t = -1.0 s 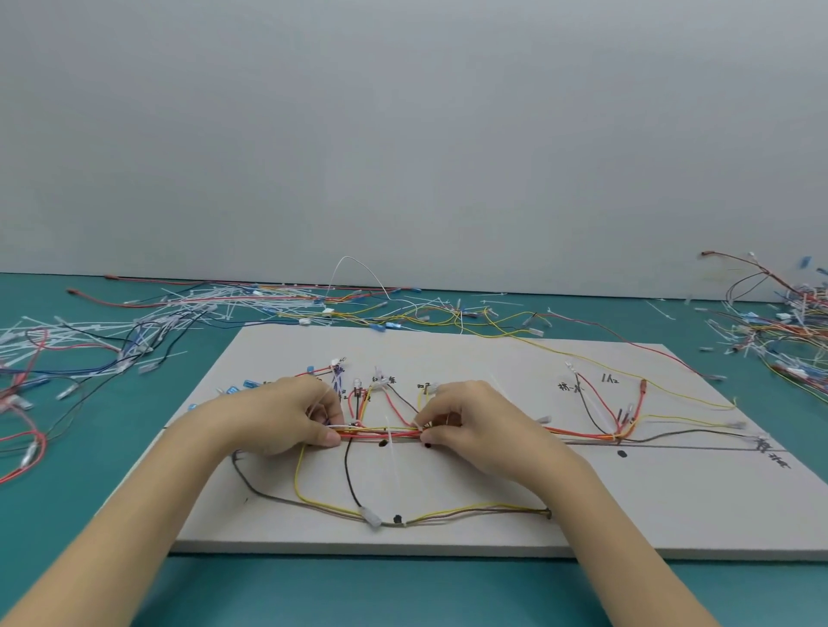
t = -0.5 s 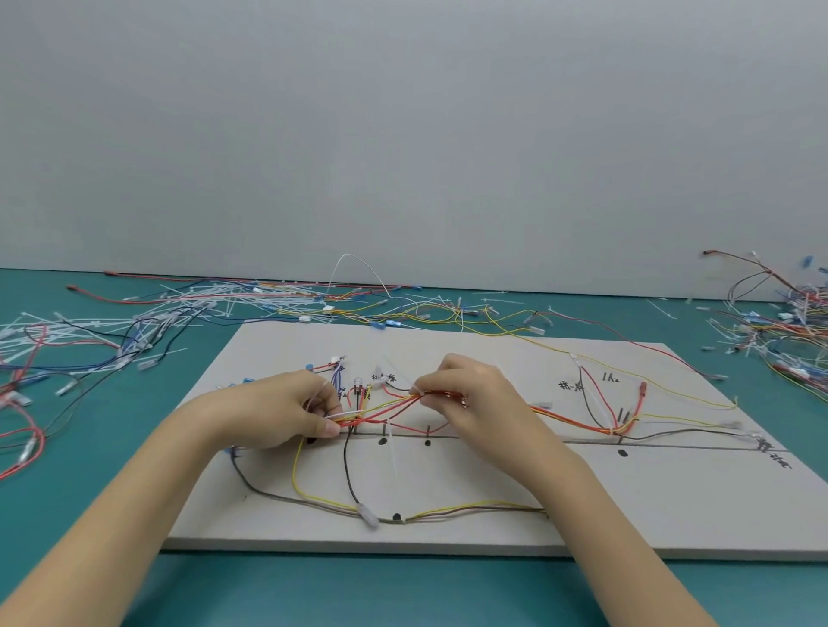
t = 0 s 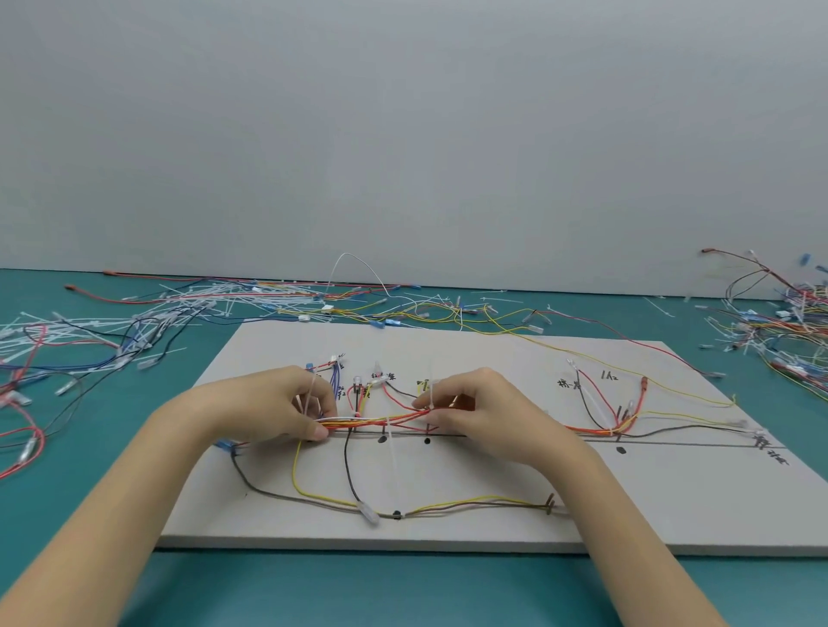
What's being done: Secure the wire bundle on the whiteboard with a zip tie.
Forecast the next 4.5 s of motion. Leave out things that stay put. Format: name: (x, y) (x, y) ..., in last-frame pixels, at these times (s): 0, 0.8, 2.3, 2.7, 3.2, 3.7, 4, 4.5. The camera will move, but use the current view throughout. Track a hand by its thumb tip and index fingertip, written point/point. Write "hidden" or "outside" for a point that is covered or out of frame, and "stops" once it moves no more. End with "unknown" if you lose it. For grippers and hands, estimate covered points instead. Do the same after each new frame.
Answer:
multicolored wire harness: (415, 416) (420, 422) (421, 381) (432, 376) (445, 376) (463, 340) (456, 371) (444, 416)
left hand: (331, 435)/(335, 430) (332, 433)/(333, 429) (300, 351)/(316, 347) (319, 297)/(335, 296) (335, 306)/(357, 287) (373, 313)/(379, 320) (345, 325)/(350, 335) (339, 330)/(354, 332)
right hand: (427, 413)/(412, 407) (469, 410)/(432, 369) (467, 366)/(428, 324) (485, 366)/(467, 375) (511, 375)/(495, 379) (553, 327)/(577, 319) (597, 343)/(594, 345) (573, 351)/(552, 307)

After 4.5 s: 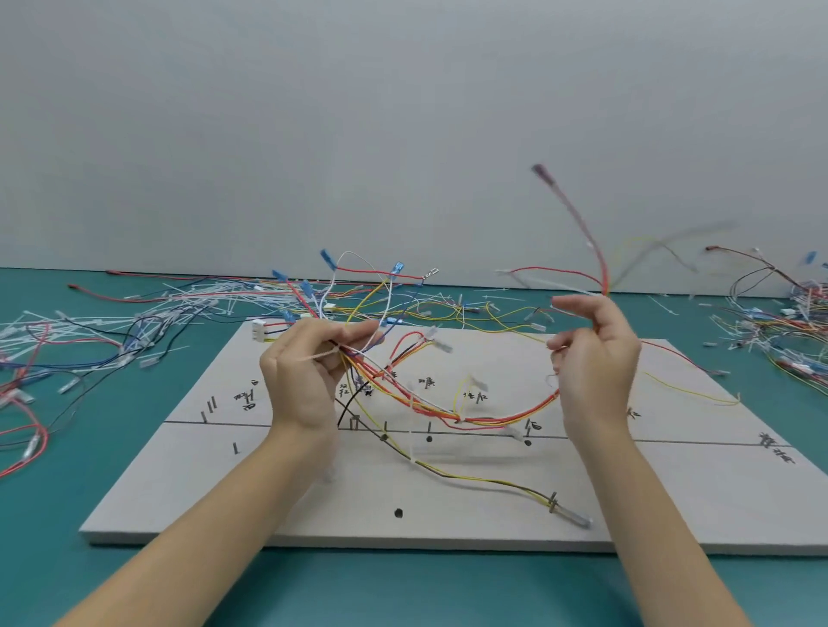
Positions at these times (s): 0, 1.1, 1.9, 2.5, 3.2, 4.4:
multicolored wire harness: (446, 414) (462, 324) (504, 306) (481, 311) (426, 319) (592, 252)
left hand: (340, 328)/(356, 330) (465, 276)/(480, 236) (443, 327)/(454, 337) (490, 284)/(491, 279) (424, 290)/(448, 277) (329, 278)/(368, 289)
right hand: (576, 349)/(555, 304) (429, 327)/(447, 278) (490, 314)/(482, 269) (478, 313)/(501, 250) (456, 311)/(450, 274) (609, 241)/(599, 244)

